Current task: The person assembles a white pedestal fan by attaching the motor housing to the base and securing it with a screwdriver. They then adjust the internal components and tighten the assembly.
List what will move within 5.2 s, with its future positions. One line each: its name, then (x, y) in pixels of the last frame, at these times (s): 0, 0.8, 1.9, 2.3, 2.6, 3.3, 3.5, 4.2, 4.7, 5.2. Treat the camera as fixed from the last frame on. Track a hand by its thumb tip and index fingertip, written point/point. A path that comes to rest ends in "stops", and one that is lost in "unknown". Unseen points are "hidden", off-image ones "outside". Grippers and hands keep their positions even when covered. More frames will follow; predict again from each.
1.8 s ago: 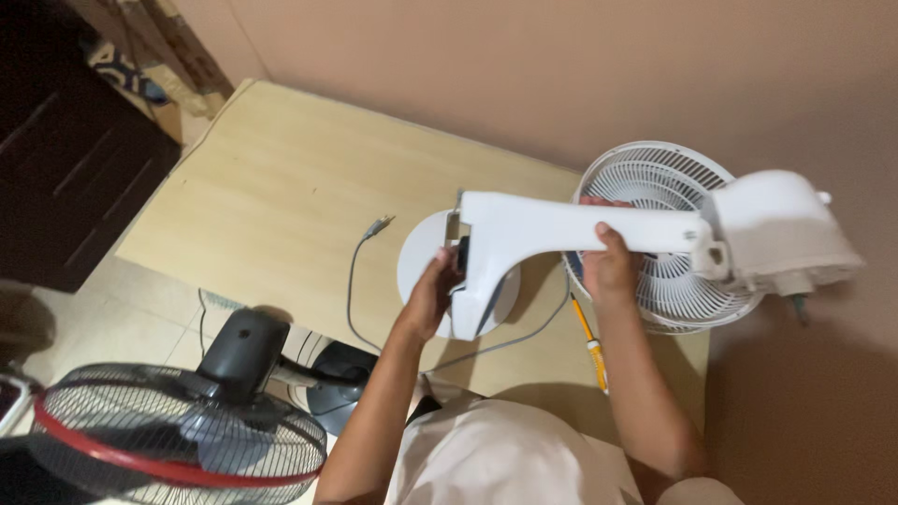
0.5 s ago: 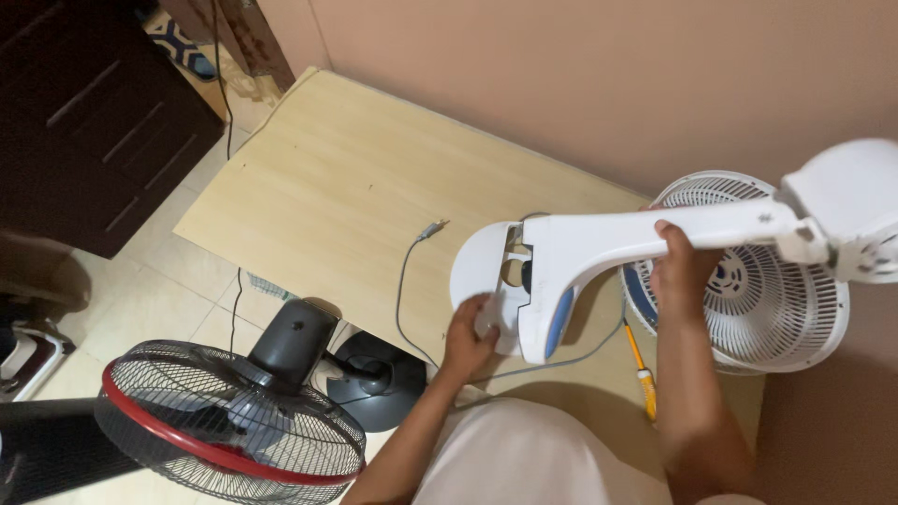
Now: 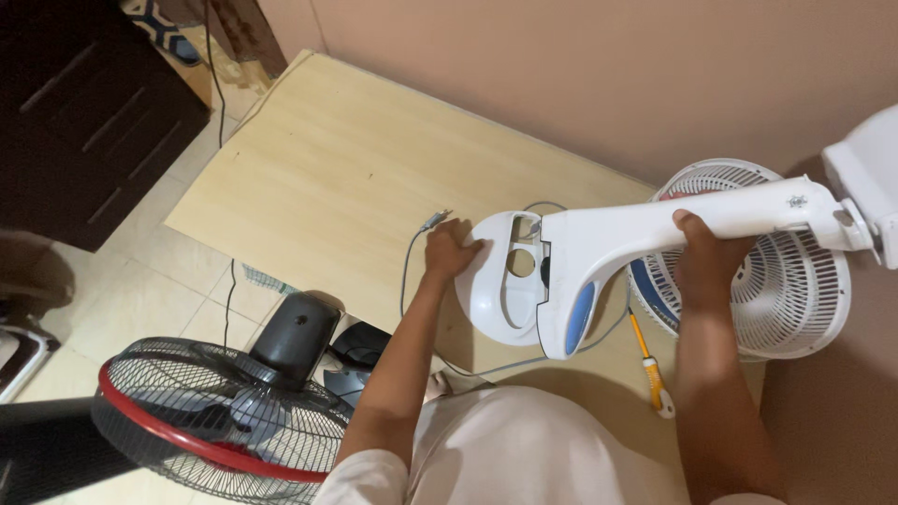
white fan column with motor housing: (730, 217) (793, 251) (825, 280) (819, 279) (814, 277) (811, 288) (811, 289) (807, 253) (799, 229) (802, 199)
round white fan base: (511, 278) (543, 278) (557, 281) (554, 277) (557, 275) (537, 274) (536, 273) (539, 249) (562, 229) (555, 240)
left hand: (482, 244)/(458, 223) (545, 262)/(506, 216) (565, 253)/(526, 226) (541, 231)/(519, 228) (545, 226)/(538, 230) (511, 200)/(554, 182) (519, 202)/(555, 182) (474, 238)/(535, 228) (475, 274)/(520, 247) (542, 314)/(508, 274)
right hand: (683, 218)/(711, 193) (734, 252)/(762, 229) (749, 270)/(794, 245) (745, 269)/(787, 242) (736, 265)/(781, 238) (737, 281)/(776, 250) (733, 278)/(774, 251) (740, 236)/(779, 212) (745, 211)/(803, 197) (716, 191)/(760, 169)

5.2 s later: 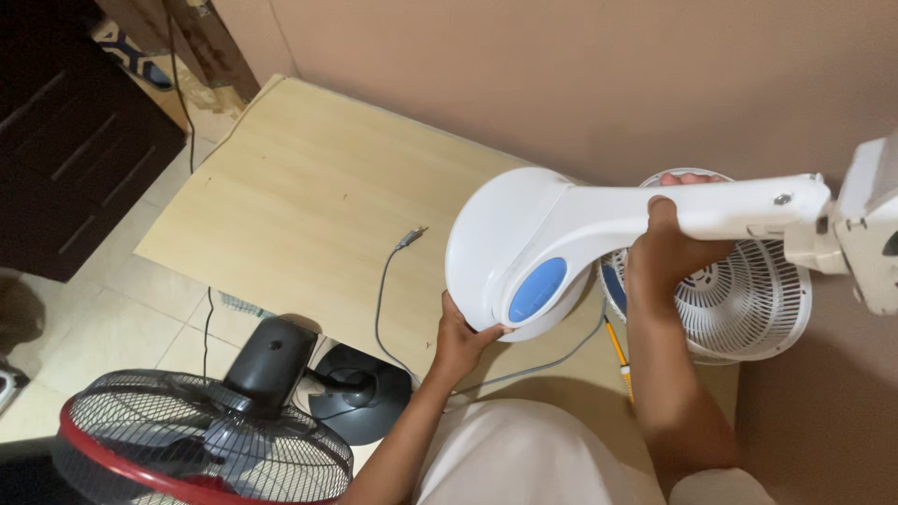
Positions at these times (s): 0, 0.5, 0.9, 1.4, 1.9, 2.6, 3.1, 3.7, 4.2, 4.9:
white fan column with motor housing: (737, 209) (715, 194) (652, 145) (555, 164) (551, 193) (530, 209) (509, 203) (503, 200) (504, 200) (498, 206)
round white fan base: (514, 254) (504, 252) (472, 224) (433, 264) (452, 280) (464, 292) (470, 294) stops
left hand: (507, 328)/(472, 289) (495, 311)/(465, 282) (451, 274)/(423, 242) (438, 310)/(405, 305) (442, 319)/(423, 329) (441, 250)/(429, 217) (494, 263)/(468, 222) (500, 262)/(465, 221) (472, 313)/(441, 268) (467, 329)/(442, 275)
right hand: (659, 203)/(697, 181) (631, 185)/(681, 162) (567, 154)/(617, 114) (490, 196)/(507, 162) (495, 224)/(506, 194) (485, 239)/(486, 216) (478, 238)/(484, 248) (472, 229)/(475, 227) (495, 296)/(501, 262) (497, 307)/(495, 271)

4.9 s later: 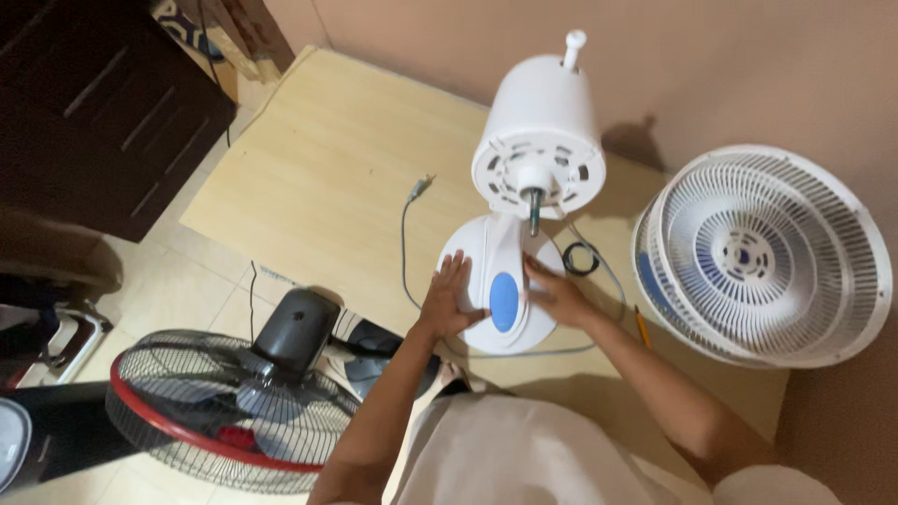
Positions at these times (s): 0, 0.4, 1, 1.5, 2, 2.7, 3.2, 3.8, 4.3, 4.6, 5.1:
white fan column with motor housing: (526, 187) (520, 181) (518, 187) (508, 177) (426, 126) (401, 168) (387, 168) (393, 167) (393, 171) (393, 169) (400, 178)
round white fan base: (500, 283) (500, 285) (505, 290) (508, 281) (531, 290) (503, 275) (479, 251) (480, 256) (479, 251) (484, 244) (488, 247)
black plastic locking ring: (581, 258) (581, 258) (583, 260) (603, 273) (632, 268) (572, 266) (517, 264) (517, 270) (526, 272) (519, 268) (516, 236)
left hand: (488, 315)/(465, 258) (491, 294)/(468, 259) (549, 222)/(526, 198) (540, 200)/(523, 180) (493, 166)/(489, 157) (427, 166)/(427, 156) (403, 163)/(411, 158) (412, 164)/(418, 160) (412, 167)/(417, 167) (460, 236)/(438, 204) (523, 303)/(517, 285)
right hand: (521, 294)/(521, 256) (521, 283)/(523, 261) (581, 279)/(583, 272) (621, 285)/(616, 283) (650, 293)/(643, 280) (569, 294)/(565, 281) (517, 289)/(516, 279) (517, 292)/(518, 283) (525, 293)/(527, 285) (517, 286)/(521, 279) (515, 264)/(517, 237)

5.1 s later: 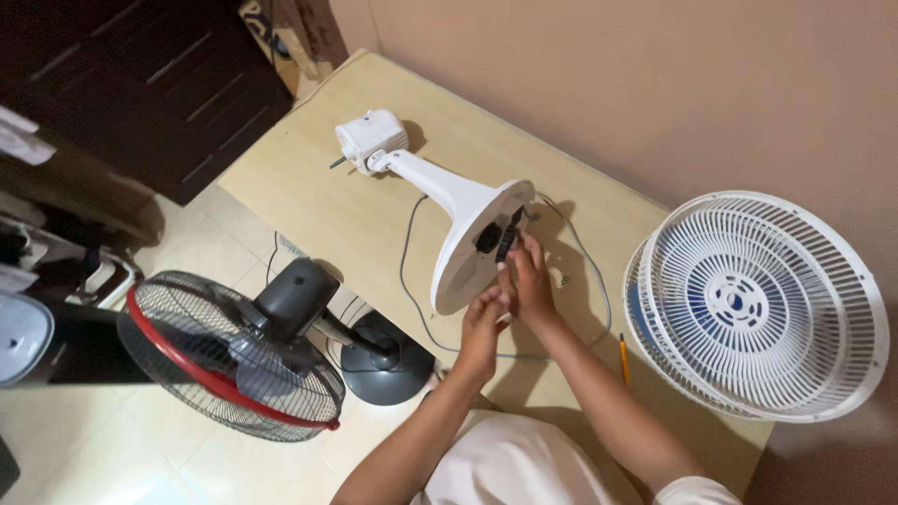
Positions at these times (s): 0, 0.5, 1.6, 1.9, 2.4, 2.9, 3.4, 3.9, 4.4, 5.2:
white fan column with motor housing: (414, 168) (414, 168) (414, 168) (414, 168) (414, 168) (414, 168) (405, 171) (393, 170) (389, 169) (375, 156)
round white fan base: (481, 247) (481, 247) (481, 247) (481, 247) (481, 247) (481, 247) (465, 253) (449, 255) (436, 259) (425, 227)
black plastic locking ring: (508, 240) (494, 243) (494, 243) (495, 244) (495, 243) (491, 245) (474, 250) (459, 252) (447, 255) (437, 227)
left hand: (504, 300)/(503, 286) (484, 261)/(502, 254) (491, 264)/(504, 256) (491, 265)/(502, 257) (483, 261)/(498, 256) (478, 266)/(493, 265) (457, 267)/(470, 264) (415, 309)/(381, 324) (380, 313)/(399, 302) (362, 289)/(382, 279)
right hand: (503, 266)/(510, 242) (492, 270)/(496, 253) (496, 264)/(502, 236) (498, 263)/(505, 235) (488, 260)/(511, 233) (509, 228)/(495, 257) (491, 236)/(481, 256) (464, 242)/(467, 250) (438, 258)/(465, 251) (428, 249)/(455, 212)

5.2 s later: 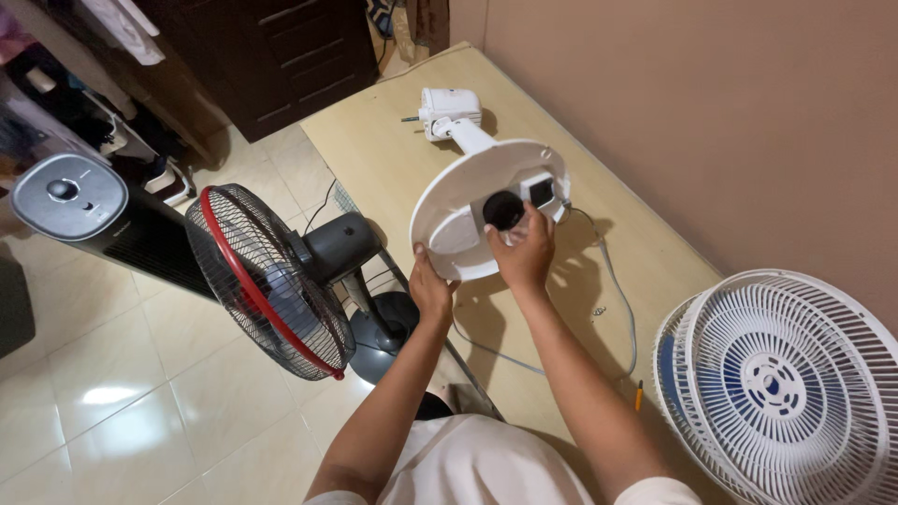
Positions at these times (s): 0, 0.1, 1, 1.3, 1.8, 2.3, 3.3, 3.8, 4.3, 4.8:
white fan column with motor housing: (463, 132) (461, 128) (444, 117) (443, 117) (448, 118) (454, 126) stops
round white fan base: (488, 210) (488, 201) (483, 189) (482, 189) (485, 194) (487, 203) (489, 203) (490, 209) (496, 206) (494, 199)
black plastic locking ring: (504, 210) (503, 202) (498, 191) (497, 191) (497, 194) (497, 201) (497, 200) (503, 207) (509, 205) (504, 197)
left hand: (416, 247)/(433, 247) (415, 240)/(435, 241) (405, 228)/(434, 237) (406, 228)/(435, 237) (408, 231)/(434, 240) (408, 236)/(432, 241) (413, 235)/(437, 243) (416, 238)/(437, 250) (424, 240)/(442, 246) (419, 234)/(444, 242)
right hand: (488, 228)/(525, 201) (487, 223)/(526, 191) (490, 222)/(512, 207) (488, 230)/(492, 217) (499, 221)/(511, 172) (475, 218)/(522, 201) (490, 219)/(514, 179) (487, 210)/(519, 216) (530, 183)/(501, 215) (504, 227)/(521, 184)

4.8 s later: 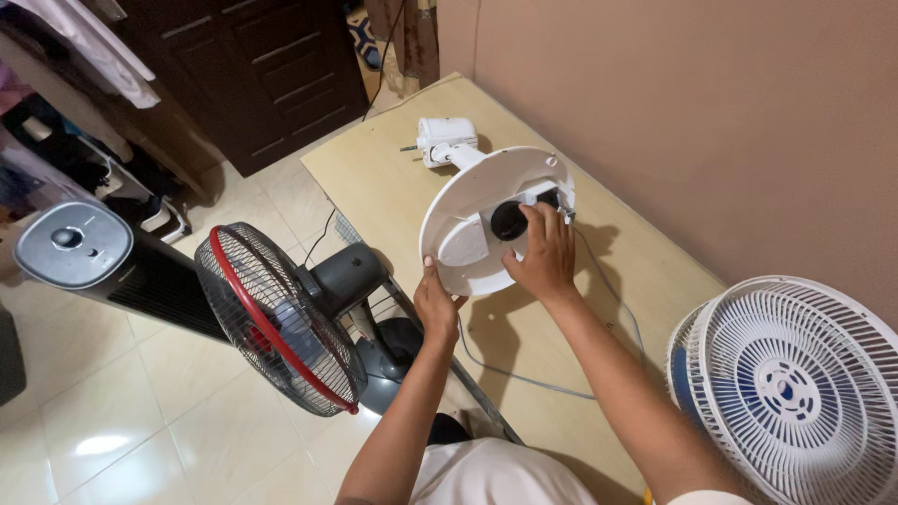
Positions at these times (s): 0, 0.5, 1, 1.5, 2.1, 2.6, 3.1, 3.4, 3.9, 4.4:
black plastic locking ring: (509, 220) (509, 224) (508, 219) (510, 219) (510, 222) (510, 225) (510, 221) (508, 229) (580, 276) (533, 225)
right hand: (510, 249)/(526, 207) (503, 212)/(518, 247) (510, 242)/(506, 205) (492, 222)/(525, 228) (498, 224)/(530, 225) (516, 240)/(503, 215) (494, 236)/(527, 209) (505, 250)/(512, 213) (619, 301)/(558, 252) (519, 244)/(549, 209)

